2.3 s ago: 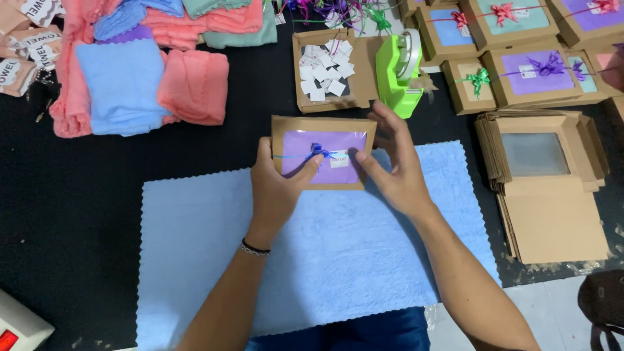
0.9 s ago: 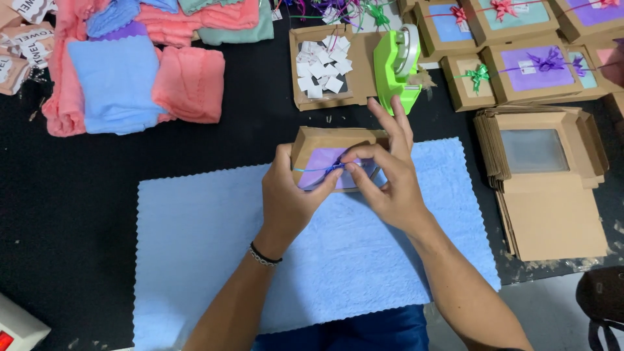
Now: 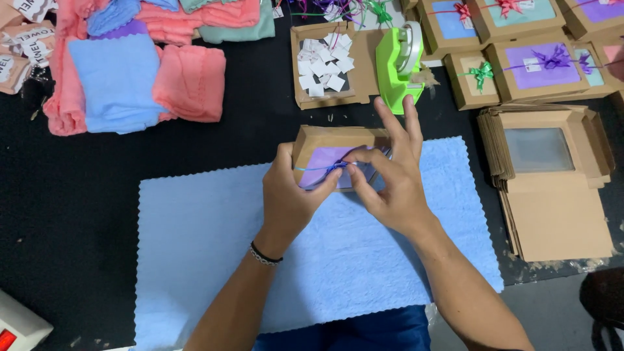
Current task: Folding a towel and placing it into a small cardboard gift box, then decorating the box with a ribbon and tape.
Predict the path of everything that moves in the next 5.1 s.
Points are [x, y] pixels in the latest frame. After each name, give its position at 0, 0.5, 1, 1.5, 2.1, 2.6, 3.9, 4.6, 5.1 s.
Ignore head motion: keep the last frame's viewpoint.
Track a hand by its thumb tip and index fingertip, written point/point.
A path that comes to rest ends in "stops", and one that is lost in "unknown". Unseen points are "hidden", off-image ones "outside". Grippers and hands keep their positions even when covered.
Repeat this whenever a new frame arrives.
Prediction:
cardboard gift box with purple towel and blue ribbon bow: [337, 159] [337, 159] [324, 151] [331, 143] [336, 143] stops
left hand: [340, 174]/[307, 150] [340, 174]/[308, 151] [329, 159]/[295, 146] [299, 143]/[301, 137] [295, 144]/[301, 130] [295, 145]/[299, 126] [319, 153]/[314, 128] [317, 152]/[314, 131] [307, 151]/[311, 127]
right hand: [350, 163]/[347, 160] [348, 160]/[347, 160] [368, 142]/[393, 112] [370, 138]/[378, 104] [386, 134]/[381, 106] [391, 135]/[382, 105] [385, 139]/[382, 104] [385, 139]/[380, 105] [382, 135]/[376, 105]

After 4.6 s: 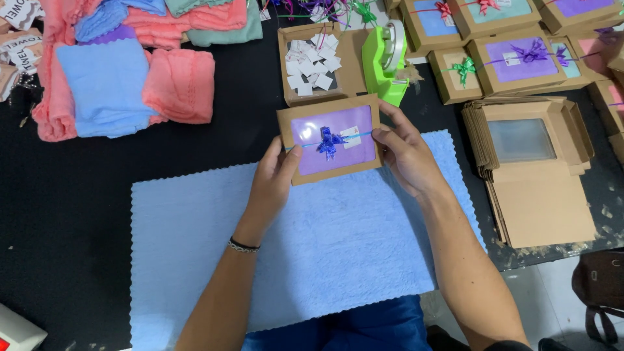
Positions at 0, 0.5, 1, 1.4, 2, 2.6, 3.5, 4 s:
cardboard gift box with purple towel and blue ribbon bow: [331, 139] [329, 139] [330, 135] [330, 136] [333, 144] [330, 148] [323, 167] [324, 167]
left hand: [307, 146]/[304, 127] [298, 145]/[300, 123] [287, 160]/[301, 125] [305, 168]/[306, 129] [328, 175]/[322, 142] [322, 169]/[319, 143] [312, 165]/[312, 145] [311, 162]/[313, 145]
right hand: [373, 132]/[367, 100] [369, 129]/[363, 100] [399, 129]/[366, 102] [389, 118]/[368, 99] [368, 135]/[358, 115] [367, 137]/[361, 115] [362, 140]/[359, 130] [362, 138]/[360, 128]

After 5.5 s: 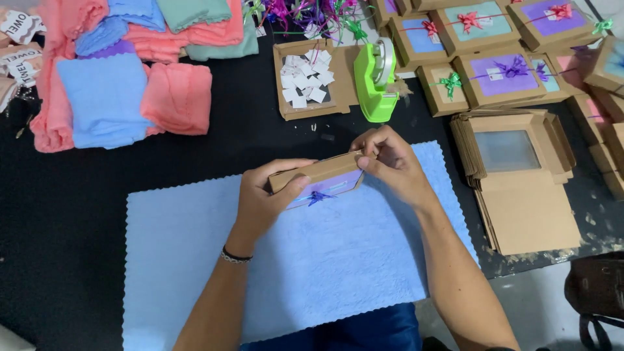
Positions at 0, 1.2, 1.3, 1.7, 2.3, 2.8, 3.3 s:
left hand: [309, 181]/[311, 163] [307, 178]/[313, 160] [305, 177]/[314, 160] [301, 175]/[311, 161] [297, 174]/[307, 164] [302, 168]/[313, 158] [299, 170]/[313, 162]

